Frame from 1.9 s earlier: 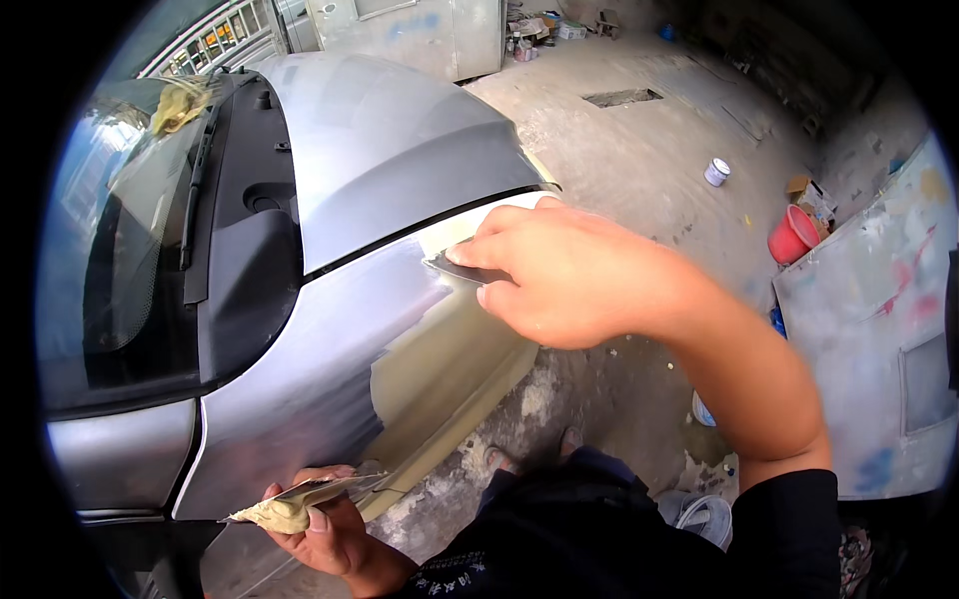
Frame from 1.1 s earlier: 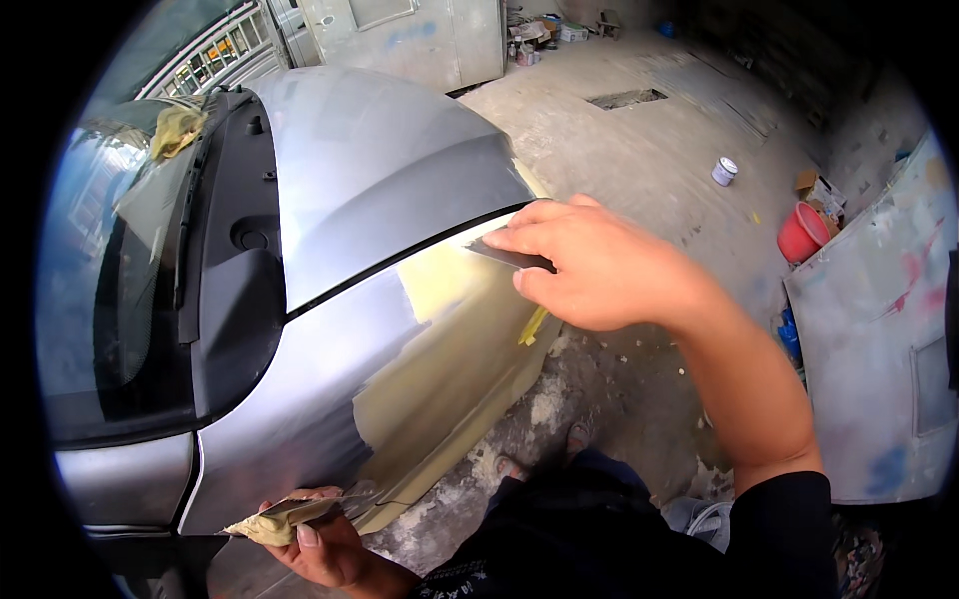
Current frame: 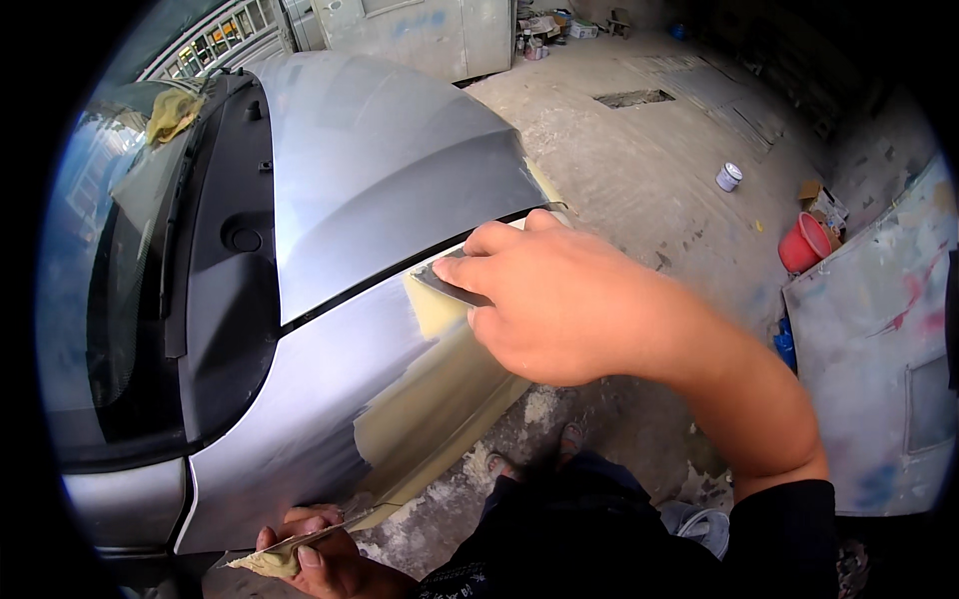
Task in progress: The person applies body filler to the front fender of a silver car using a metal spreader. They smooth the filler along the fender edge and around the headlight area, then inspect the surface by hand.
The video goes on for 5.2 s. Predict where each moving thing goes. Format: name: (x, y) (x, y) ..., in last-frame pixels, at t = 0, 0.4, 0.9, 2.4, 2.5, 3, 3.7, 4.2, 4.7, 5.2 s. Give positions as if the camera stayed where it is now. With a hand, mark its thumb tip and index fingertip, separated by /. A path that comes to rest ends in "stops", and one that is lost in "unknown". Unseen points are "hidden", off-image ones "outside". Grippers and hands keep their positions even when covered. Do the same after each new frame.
small metal spreader: (456, 282) (506, 320) (485, 261) (527, 237) (523, 237) (467, 318) (507, 286) (613, 341) (653, 318) (649, 275)
metal palette with yellow body filler: (303, 544) (301, 541) (301, 540) (334, 505) (335, 504) (331, 509) (333, 506) (418, 414) (532, 380) (525, 375)
left hand: (303, 553)/(255, 515) (304, 552)/(256, 514) (301, 554)/(250, 516) (345, 531)/(280, 486) (347, 531)/(283, 486) (345, 534)/(282, 478) (346, 536)/(284, 486) (444, 482)/(368, 428) (569, 438)/(489, 388) (547, 429)/(525, 385)
right hand: (503, 311)/(467, 272) (543, 360)/(505, 314) (524, 280)/(497, 254) (546, 260)/(528, 227) (541, 259)/(525, 227) (490, 361)/(480, 316) (529, 315)/(514, 278) (619, 400)/(604, 341) (665, 384)/(653, 345) (664, 310)/(636, 266)

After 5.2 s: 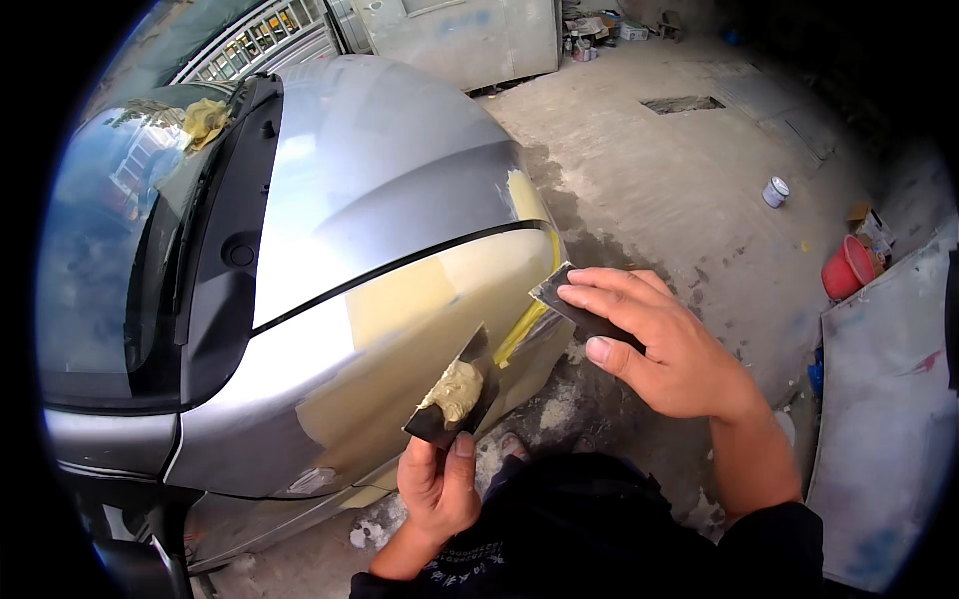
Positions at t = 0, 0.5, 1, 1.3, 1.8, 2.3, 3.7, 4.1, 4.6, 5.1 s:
small metal spreader: (584, 307) (481, 261) (471, 265) (477, 294) (514, 352) (540, 259) (497, 263) (507, 313) (512, 275) (571, 308)
metal palette with yellow body filler: (454, 392) (539, 424) (539, 429) (530, 431) (430, 440) (392, 440) (402, 444) (409, 436) (407, 439) (434, 384)
left hand: (471, 445)/(449, 402) (511, 458)/(518, 422) (509, 460)/(516, 426) (507, 462)/(511, 428) (439, 482)/(403, 424) (412, 478)/(346, 420) (415, 476)/(358, 418) (422, 470)/(366, 408) (425, 476)/(367, 416) (451, 436)/(398, 382)
right hand: (597, 346)/(573, 296) (504, 277)/(491, 258) (492, 284)/(477, 263) (499, 330)/(480, 297) (529, 414)/(495, 362) (546, 289)/(533, 251) (513, 281)/(502, 263) (520, 350)/(506, 309) (531, 295)/(516, 268) (576, 354)/(563, 303)

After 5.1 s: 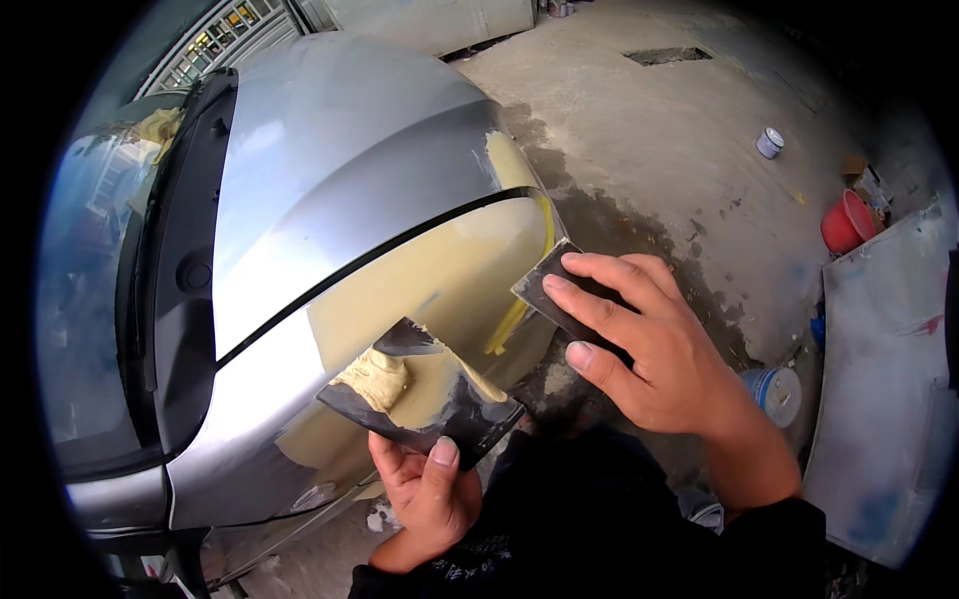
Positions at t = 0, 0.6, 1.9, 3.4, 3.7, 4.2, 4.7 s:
small metal spreader: (572, 295) (584, 252) (526, 247) (524, 277) (533, 277) (515, 282) (517, 293)
metal palette with yellow body filler: (421, 392) (430, 410) (491, 423) (467, 440) (469, 435) (459, 437) (449, 444)
left hand: (446, 450)/(381, 393) (465, 460)/(395, 414) (491, 456)/(473, 412) (479, 476)/(433, 421) (478, 476)/(431, 422) (474, 477)/(415, 419) (467, 482)/(403, 426)
right hand: (582, 349)/(562, 290) (601, 294)/(572, 251) (551, 278)/(526, 250) (532, 331)/(516, 280) (542, 321)/(527, 275) (518, 337)/(506, 286) (519, 348)/(503, 297)

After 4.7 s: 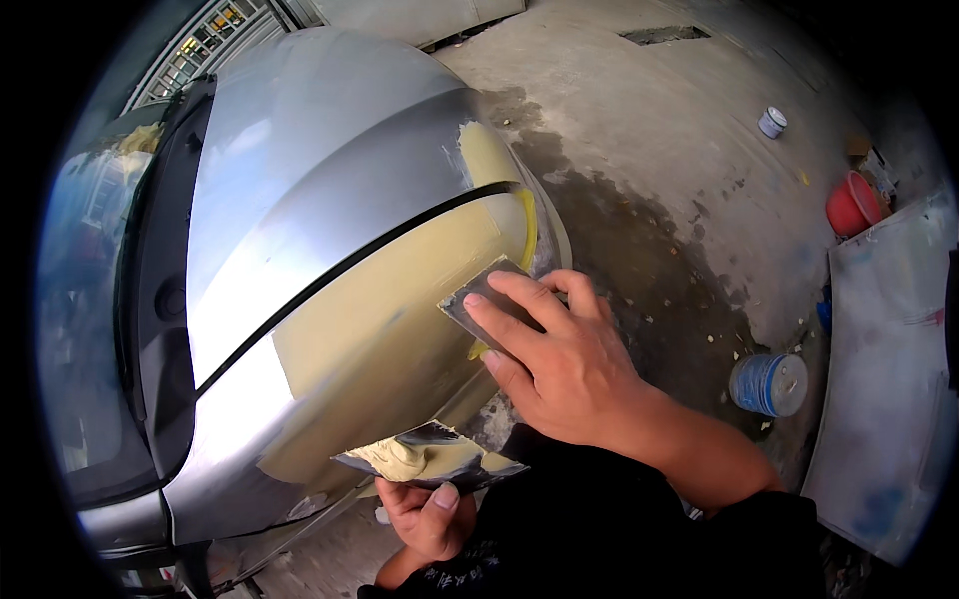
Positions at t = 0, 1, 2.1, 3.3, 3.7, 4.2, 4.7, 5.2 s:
small metal spreader: (493, 302) (549, 265) (438, 322) (452, 352) (523, 309) (436, 259) (484, 284) (470, 250)
metal palette with yellow body filler: (430, 458) (379, 465) (374, 474) (377, 462) (350, 470) (358, 471) (367, 465) (368, 463)
left hand: (450, 496)/(383, 441) (413, 509)/(328, 444) (399, 517)/(333, 446) (400, 501)/(333, 436) (388, 511)/(306, 445) (388, 511)/(316, 449) (398, 506)/(325, 441) (396, 501)/(327, 438)
right hand: (498, 361)/(478, 308) (553, 302)/(541, 243) (446, 378)/(438, 316) (475, 412)/(439, 352) (535, 355)/(507, 297) (456, 289)/(438, 252) (504, 316)/(479, 267) (488, 273)/(477, 243)

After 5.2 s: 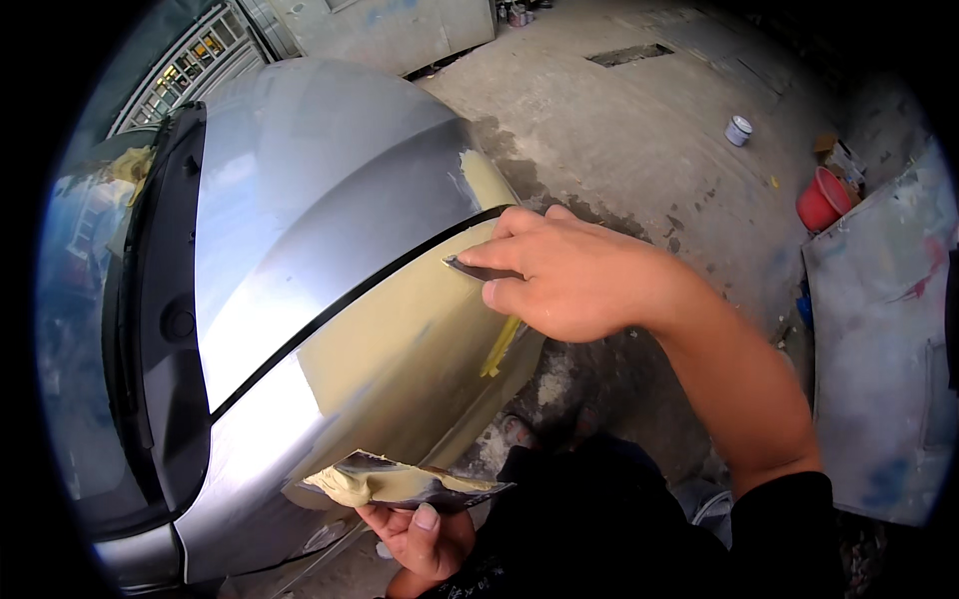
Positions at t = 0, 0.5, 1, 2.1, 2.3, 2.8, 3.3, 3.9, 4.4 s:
small metal spreader: (482, 270) (546, 236) (504, 282) (588, 382) (580, 278) (512, 224) (432, 273) (538, 223) (531, 293)
metal palette with yellow body filler: (394, 484) (404, 475) (404, 475) (447, 427) (436, 438) (436, 448) (419, 461) (410, 474) (422, 468)
left hand: (427, 519)/(350, 463) (437, 513)/(357, 459) (438, 507)/(361, 454) (477, 474)/(394, 414) (472, 482)/(383, 426) (466, 500)/(391, 437) (445, 512)/(373, 447) (432, 522)/(366, 459) (448, 520)/(382, 457)
right hand: (504, 288)/(485, 264) (554, 258)/(533, 229) (530, 303)/(502, 274) (608, 428)/(570, 392) (592, 317)/(564, 274) (535, 240)/(519, 217) (475, 298)/(457, 270) (552, 242)/(538, 217) (549, 327)/(523, 290)

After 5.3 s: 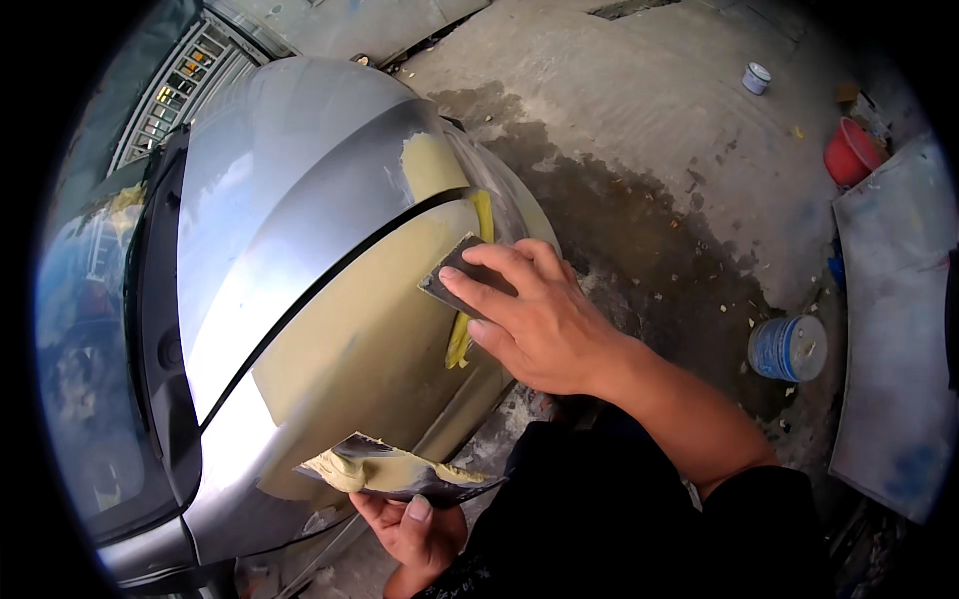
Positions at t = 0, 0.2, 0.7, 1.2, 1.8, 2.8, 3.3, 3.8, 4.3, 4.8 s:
small metal spreader: (469, 280) (474, 290) (470, 287) (468, 274) (523, 396) (536, 343) (576, 285) (485, 215) (479, 233) (466, 235)
metal palette with yellow body filler: (390, 470) (391, 473) (388, 474) (389, 474) (394, 449) (433, 399) (426, 440) (487, 400) (498, 397) (496, 396)
left hand: (421, 516)/(351, 461) (422, 517)/(353, 463) (420, 519)/(352, 464) (422, 516)/(351, 463) (419, 499)/(354, 436) (462, 450)/(391, 403) (478, 475)/(396, 453) (508, 445)/(451, 396) (519, 434)/(465, 395) (519, 432)/(460, 389)
right hand: (484, 328)/(458, 282) (487, 338)/(457, 292) (485, 334)/(457, 289) (487, 323)/(455, 278) (543, 442)/(499, 407) (562, 403)/(531, 362) (599, 323)/(561, 279) (511, 227)/(482, 212) (513, 241)/(482, 230) (502, 248)/(472, 238)

